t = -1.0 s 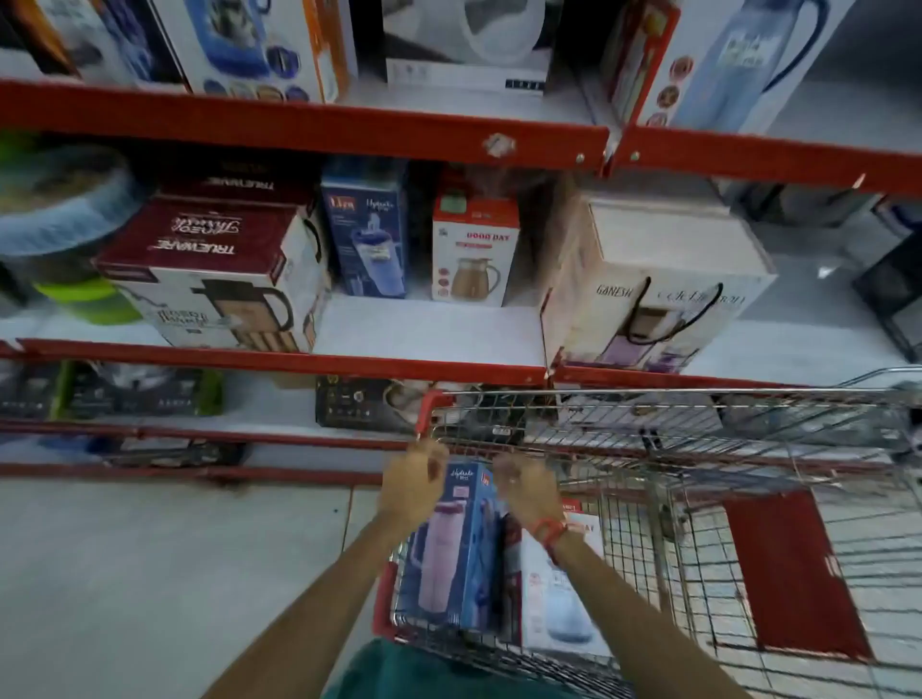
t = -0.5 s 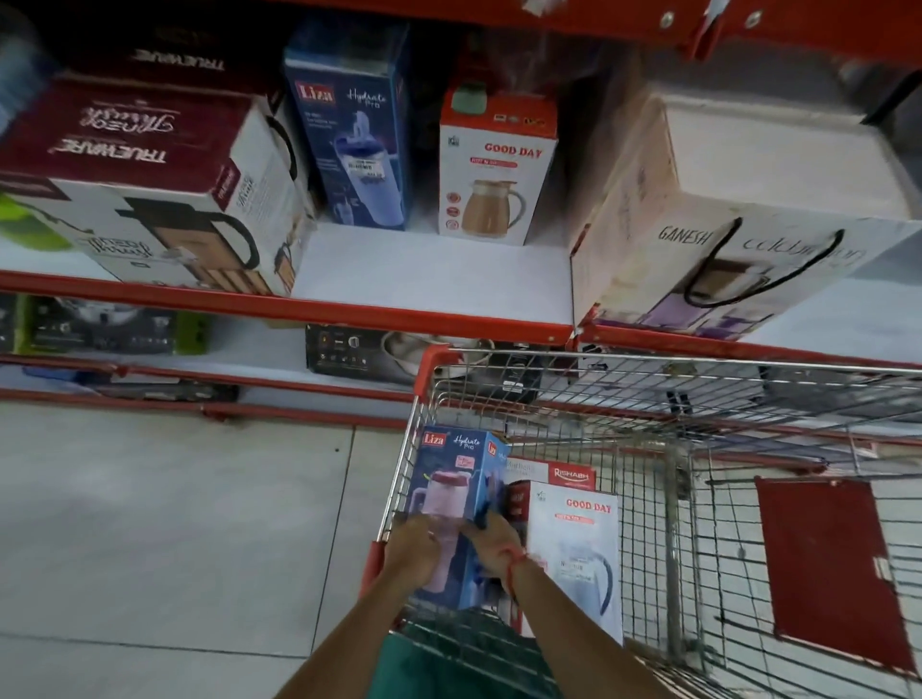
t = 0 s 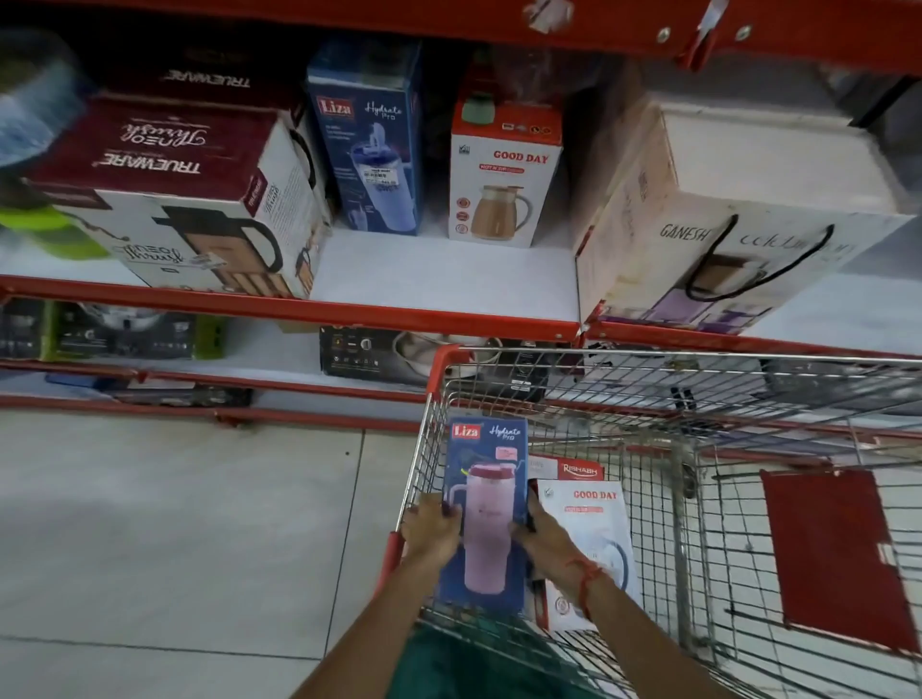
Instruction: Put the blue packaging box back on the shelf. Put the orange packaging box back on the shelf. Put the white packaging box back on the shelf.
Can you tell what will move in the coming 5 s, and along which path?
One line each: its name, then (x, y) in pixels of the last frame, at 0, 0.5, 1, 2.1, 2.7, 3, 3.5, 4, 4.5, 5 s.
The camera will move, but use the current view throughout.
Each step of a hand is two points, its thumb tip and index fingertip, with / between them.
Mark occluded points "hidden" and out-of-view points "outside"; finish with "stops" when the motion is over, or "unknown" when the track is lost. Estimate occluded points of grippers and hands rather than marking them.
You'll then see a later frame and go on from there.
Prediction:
blue Liza tumbler box: (484, 512) (486, 431) (381, 208) (364, 211) stops
orange and white Good Day jug box: (588, 548) (588, 548) hidden (583, 552) (508, 396) (506, 257) (509, 227) (505, 234) stops
white Rishabh casserole box: (566, 470) (566, 470) (566, 470) (566, 470) (566, 470) (566, 470) (566, 470) (566, 470) (545, 522) (550, 496)
left hand: (457, 505)/(448, 512) (450, 442)/(444, 397) (346, 267)/(322, 217) (558, 559)/(554, 554) (463, 414)/(459, 371) (463, 305)/(445, 279) (468, 276)/(445, 253) (462, 350)/(461, 321) (492, 516)/(474, 494) (495, 510)/(479, 478)
right hand: (508, 521)/(515, 480) (520, 464)/(524, 404) (413, 267)/(429, 233) (574, 523)/(609, 526) (554, 412)/(564, 362) (542, 300)/(577, 270) (534, 282)/(565, 261) (557, 363)/(568, 335) (560, 538)/(591, 530) (612, 519)/(621, 486)

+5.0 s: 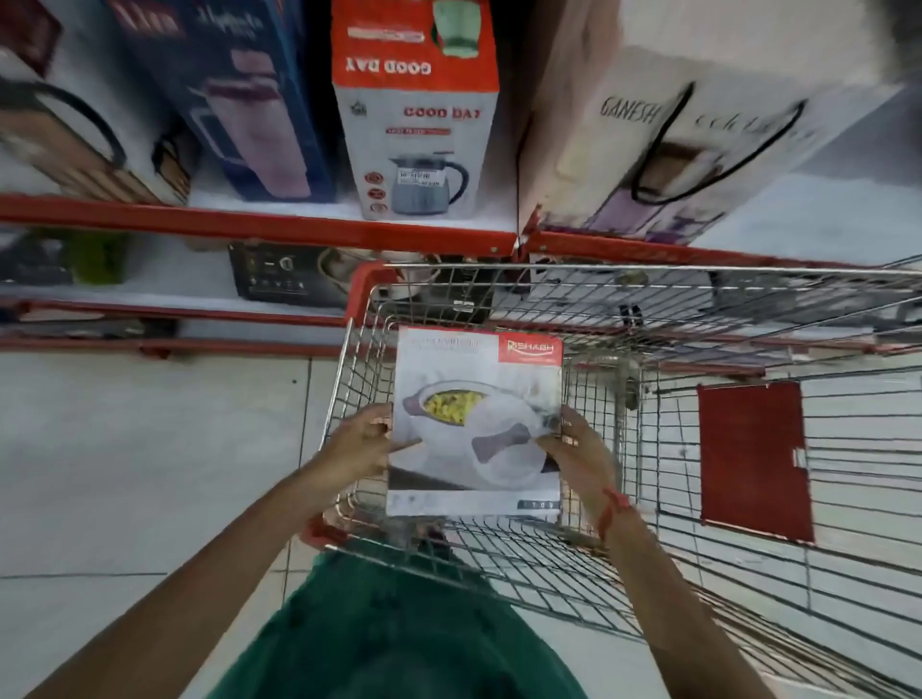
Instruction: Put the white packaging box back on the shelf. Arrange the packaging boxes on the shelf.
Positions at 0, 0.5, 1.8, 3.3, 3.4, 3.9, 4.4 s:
orange and white Good Day jug box: (416, 108) (416, 108) (416, 108) (397, 100) (388, 90) (379, 99) (371, 72)
white Rishabh casserole box: (475, 424) (402, 400) hidden hidden hidden hidden hidden
left hand: (416, 441)/(403, 408) (295, 426)/(288, 375) outside outside outside/(313, 40) outside/(361, 91) unknown
right hand: (541, 443)/(554, 408) (512, 423)/(531, 352) outside (390, 101)/(486, 10) (383, 137)/(498, 34) (397, 157)/(434, 92) outside

